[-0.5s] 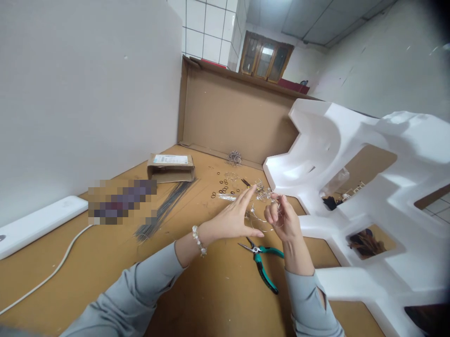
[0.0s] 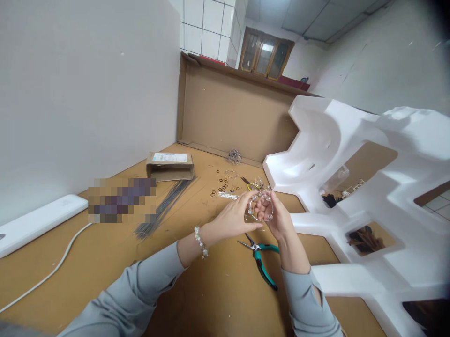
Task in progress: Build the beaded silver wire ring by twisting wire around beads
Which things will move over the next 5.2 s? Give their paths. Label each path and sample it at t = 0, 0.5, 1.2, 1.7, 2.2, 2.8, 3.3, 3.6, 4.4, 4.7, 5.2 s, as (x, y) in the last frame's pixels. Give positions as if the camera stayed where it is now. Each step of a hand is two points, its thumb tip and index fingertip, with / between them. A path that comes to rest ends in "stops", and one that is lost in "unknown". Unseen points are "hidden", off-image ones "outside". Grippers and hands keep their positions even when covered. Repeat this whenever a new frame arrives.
beaded silver wire ring: (261, 207) (253, 203) (265, 209) (263, 214) (263, 213) (262, 215) (264, 217) (267, 218) (263, 213) (261, 213) (260, 203)
left hand: (262, 227)/(259, 192) (257, 220)/(256, 192) (268, 229)/(264, 188) (267, 240)/(268, 195) (263, 225)/(266, 202) (264, 235)/(267, 190) (266, 230)/(272, 204) (265, 229)/(272, 209) (262, 225)/(269, 205) (261, 222)/(265, 212) (253, 204)/(250, 197)
right hand: (271, 192)/(262, 195) (242, 219)/(266, 181) (281, 198)/(262, 191) (268, 193)/(256, 191) (266, 193)/(255, 199) (276, 194)/(258, 199) (268, 201)/(260, 208) (271, 203)/(263, 207) (264, 196)/(260, 202) (266, 194)/(256, 205) (277, 193)/(259, 191)

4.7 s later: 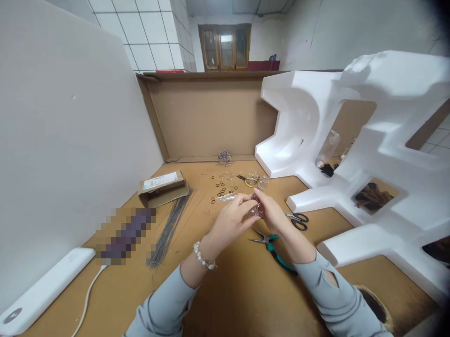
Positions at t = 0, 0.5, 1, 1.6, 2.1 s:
beaded silver wire ring: (256, 208) (252, 199) (254, 203) (252, 210) (247, 206)
left hand: (258, 216)/(260, 205) (246, 201)/(241, 195) (246, 204)/(248, 199) (248, 209)/(250, 205) (245, 206)/(247, 198)
right hand: (255, 188)/(249, 201) (264, 183)/(247, 187) (241, 212)/(257, 173) (240, 225)/(236, 199) (237, 222)/(238, 193)

